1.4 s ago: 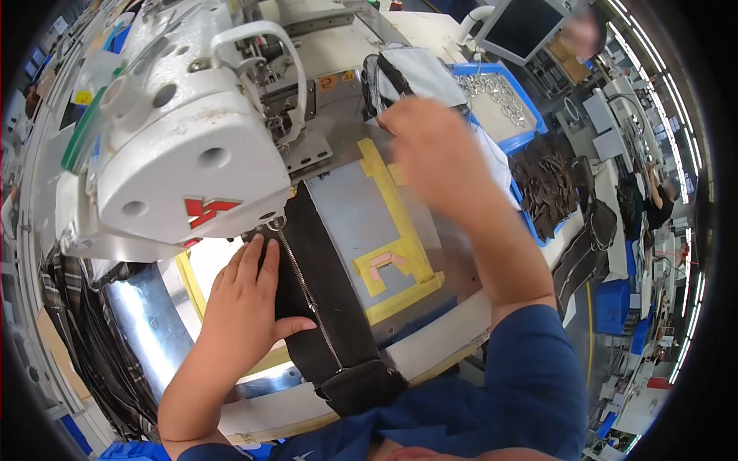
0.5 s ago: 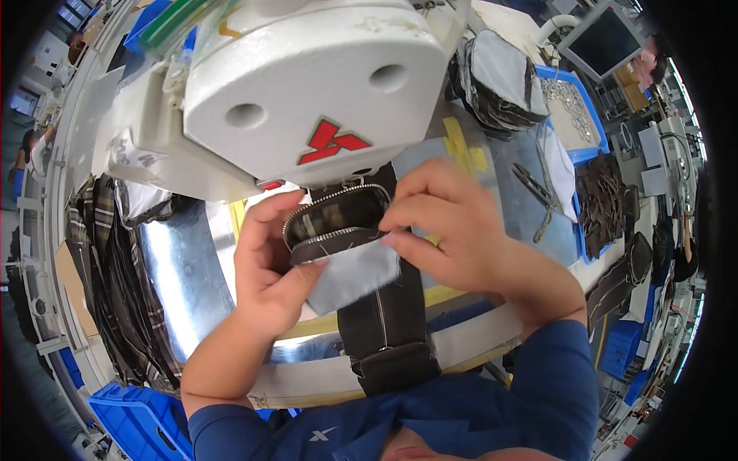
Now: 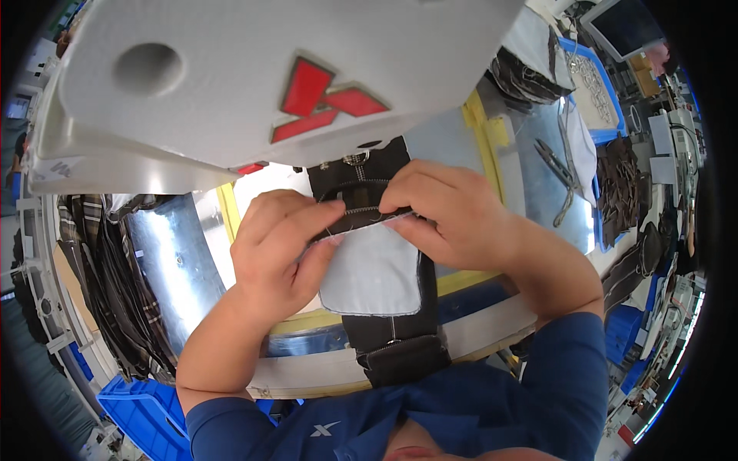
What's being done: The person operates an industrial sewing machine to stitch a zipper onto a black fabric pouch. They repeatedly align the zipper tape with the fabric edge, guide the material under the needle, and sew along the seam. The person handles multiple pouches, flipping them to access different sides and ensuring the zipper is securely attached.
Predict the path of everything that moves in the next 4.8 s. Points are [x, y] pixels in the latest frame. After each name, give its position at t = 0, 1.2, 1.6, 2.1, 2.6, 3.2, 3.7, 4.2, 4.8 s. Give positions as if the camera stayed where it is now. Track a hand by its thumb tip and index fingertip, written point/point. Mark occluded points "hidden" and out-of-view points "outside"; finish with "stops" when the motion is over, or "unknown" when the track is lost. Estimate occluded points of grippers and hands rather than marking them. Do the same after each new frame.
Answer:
small zippered pouch with grey lining: [369, 256] [376, 281] [378, 285] [378, 289] [376, 291] [362, 217] [348, 214] [338, 215] [354, 212]
left hand: [331, 230]/[332, 206] [343, 244]/[343, 233] [349, 245]/[349, 237] [350, 244]/[347, 242] [349, 240]/[346, 236] [315, 157]/[310, 142] [306, 158]/[300, 140] [309, 156]/[302, 138] [313, 159]/[307, 142]
right hand: [395, 224]/[387, 210] [387, 238]/[378, 225] [377, 243]/[371, 229] [378, 242]/[374, 232] [375, 232]/[377, 228] [364, 140]/[376, 137] [368, 139]/[375, 139] [378, 141]/[368, 137] [382, 136]/[387, 135]

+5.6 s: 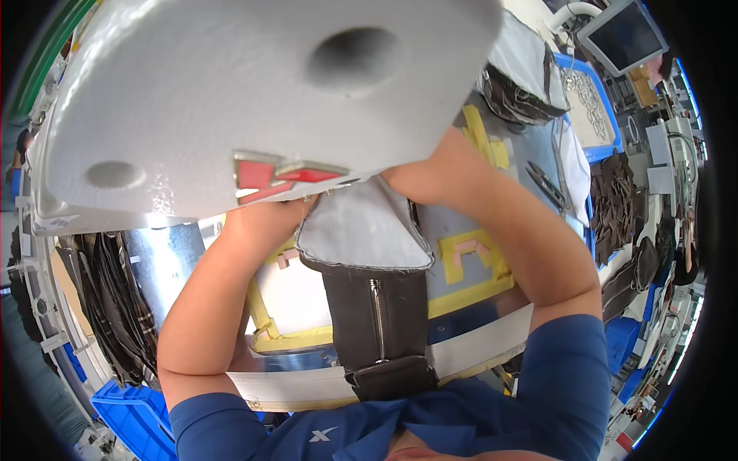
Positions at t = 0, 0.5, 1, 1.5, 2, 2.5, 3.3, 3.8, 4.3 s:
small zippered pouch with grey lining: [363, 228] [374, 225] [371, 226] [380, 238] [363, 232] [366, 230] [365, 222] [378, 218] [361, 224]
left hand: [307, 190]/[307, 169] [311, 193]/[309, 182] [292, 253]/[287, 217] [344, 290]/[376, 227] [343, 287]/[354, 227] [345, 294]/[355, 228] [348, 301]/[354, 231] [368, 304]/[384, 233] [351, 400]/[368, 393]
right hand: [368, 151]/[384, 151] [383, 156]/[393, 158] [389, 157]/[395, 156] [375, 154]/[389, 150] [363, 158]/[373, 155] [375, 163]/[385, 162] [379, 163]/[362, 145] [388, 153]/[370, 133] [408, 275]/[402, 243]

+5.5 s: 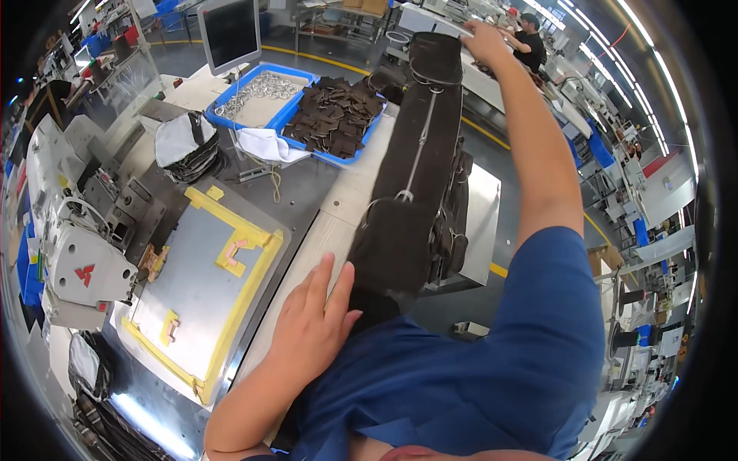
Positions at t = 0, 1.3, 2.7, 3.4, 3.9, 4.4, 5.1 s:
black zipper panel with end pocket: [415, 167] [396, 145] stops
black zipper panel with plaid lining: hidden outside [173, 348] [187, 339] [200, 354] stops
left hand: [349, 317]/[347, 280] outside [158, 337]/[156, 322] [205, 355]/[185, 335] [197, 358]/[173, 351] [197, 372]/[195, 359] [200, 372]/[203, 370]
right hand: [459, 34]/[465, 26] [202, 284]/[207, 275] [148, 315]/[130, 302] [160, 330]/[155, 310] [186, 344]/[174, 309] [178, 350]/[166, 327] [175, 349]/[169, 337]

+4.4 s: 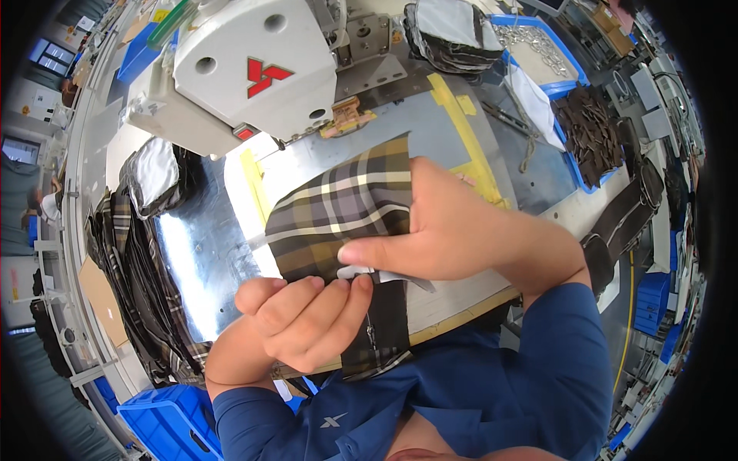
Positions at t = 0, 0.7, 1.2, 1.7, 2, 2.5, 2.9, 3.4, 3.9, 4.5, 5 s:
black zipper panel with plaid lining: [371, 282] [367, 285] [370, 295] [369, 310] [367, 316] [360, 311] [345, 307] [342, 301] [349, 312] [353, 304] [376, 248]
left hand: [340, 297]/[360, 288] [346, 299]/[357, 303] [340, 294]/[346, 308] [346, 310]/[353, 323] [345, 320]/[356, 334] [336, 322]/[339, 314] [313, 353]/[300, 308] [312, 312]/[310, 309] [336, 313]/[319, 319] [340, 315]/[343, 299] [343, 198]/[331, 178]
right hand: [350, 269]/[341, 221] [343, 262]/[338, 235] [387, 184]/[371, 137] [379, 274]/[387, 261] [388, 288]/[377, 278] [383, 294]/[363, 276] [391, 307]/[374, 294] [389, 307]/[374, 297] [388, 313]/[373, 303] [385, 311]/[370, 299] [354, 166]/[366, 157]

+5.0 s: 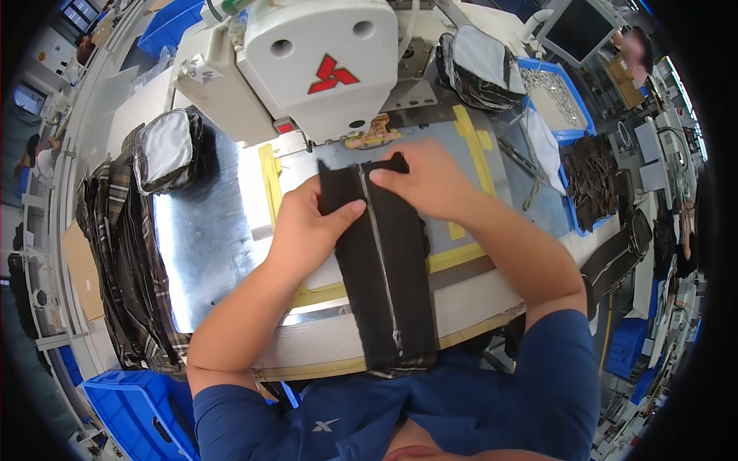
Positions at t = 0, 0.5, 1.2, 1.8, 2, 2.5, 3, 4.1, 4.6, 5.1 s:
black zipper panel with plaid lining: [383, 263] [400, 251] [403, 235] [400, 232] [404, 231] [402, 240] [401, 253] [395, 234] [404, 241] [405, 240]
small dark brown tab: hidden hidden hidden hidden hidden hidden hidden [564, 159] [373, 146] [375, 160]
left hand: [359, 209]/[349, 187] [390, 230]/[377, 165] [391, 241]/[377, 168] [389, 241]/[377, 168] [389, 242]/[377, 168] [390, 241]/[378, 170] [378, 241]/[373, 168] [382, 235]/[380, 178] [389, 241]/[391, 201] [395, 245]/[392, 204]
right hand: [375, 180]/[386, 174] [387, 155]/[401, 148] [390, 153]/[409, 157] [396, 153]/[407, 156] [399, 151]/[406, 144] [388, 209]/[386, 175] [383, 206]/[381, 173] [564, 151]/[570, 151] [402, 151]/[392, 143] [397, 178]/[387, 163]

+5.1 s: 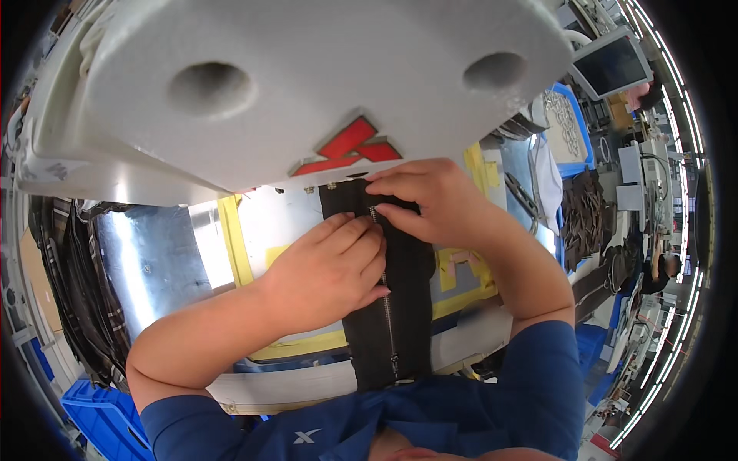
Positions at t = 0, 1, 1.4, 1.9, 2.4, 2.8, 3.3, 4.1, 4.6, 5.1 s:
black zipper panel with plaid lining: [390, 288] [387, 288] [387, 286] [383, 290] [366, 293] [357, 292] [362, 295] [383, 288] stops
small dark brown tab: [362, 187] [362, 188] [367, 183] [367, 185] [345, 184] [334, 186] [339, 188] [364, 188] [371, 186] [371, 186]
left hand: [377, 291]/[379, 245] [372, 270]/[363, 210] [365, 270]/[361, 203] [363, 274]/[357, 200] [360, 266]/[335, 203] [355, 268]/[328, 211] [358, 269]/[333, 201] [362, 275]/[355, 200] [364, 267]/[355, 200] [369, 273]/[373, 228]
right hand: [387, 212]/[376, 191] [378, 208]/[371, 192] [387, 217]/[379, 204] [392, 214]/[382, 199] [369, 202]/[365, 194] [365, 206]/[356, 196] [369, 209]/[354, 193] [388, 221]/[377, 203] [569, 143]/[568, 143] [567, 146]/[566, 141]

